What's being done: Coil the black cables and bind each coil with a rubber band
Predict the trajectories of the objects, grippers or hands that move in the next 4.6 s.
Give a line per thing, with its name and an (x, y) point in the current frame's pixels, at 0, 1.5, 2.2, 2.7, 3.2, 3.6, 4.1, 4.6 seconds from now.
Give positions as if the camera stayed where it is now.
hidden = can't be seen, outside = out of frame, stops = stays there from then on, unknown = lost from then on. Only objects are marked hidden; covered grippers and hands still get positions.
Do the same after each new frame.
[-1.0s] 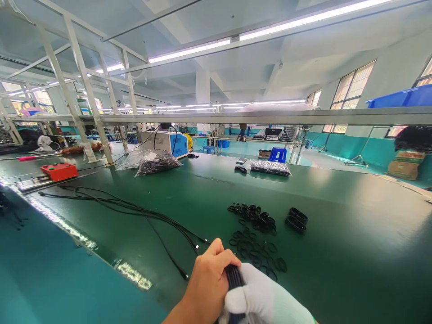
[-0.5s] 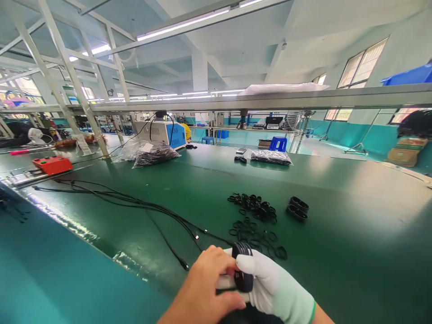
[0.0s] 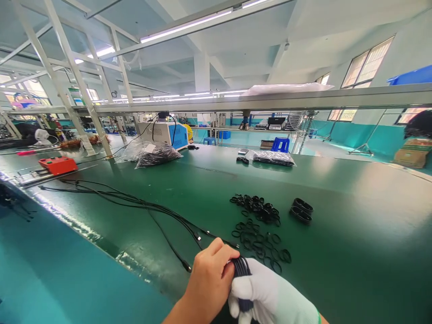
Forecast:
coiled black cable: (243, 283) hidden (252, 260) (247, 254) (260, 259) (248, 266) (240, 260) (238, 252)
black rubber band: hidden hidden (240, 254) (241, 266) hidden hidden hidden hidden

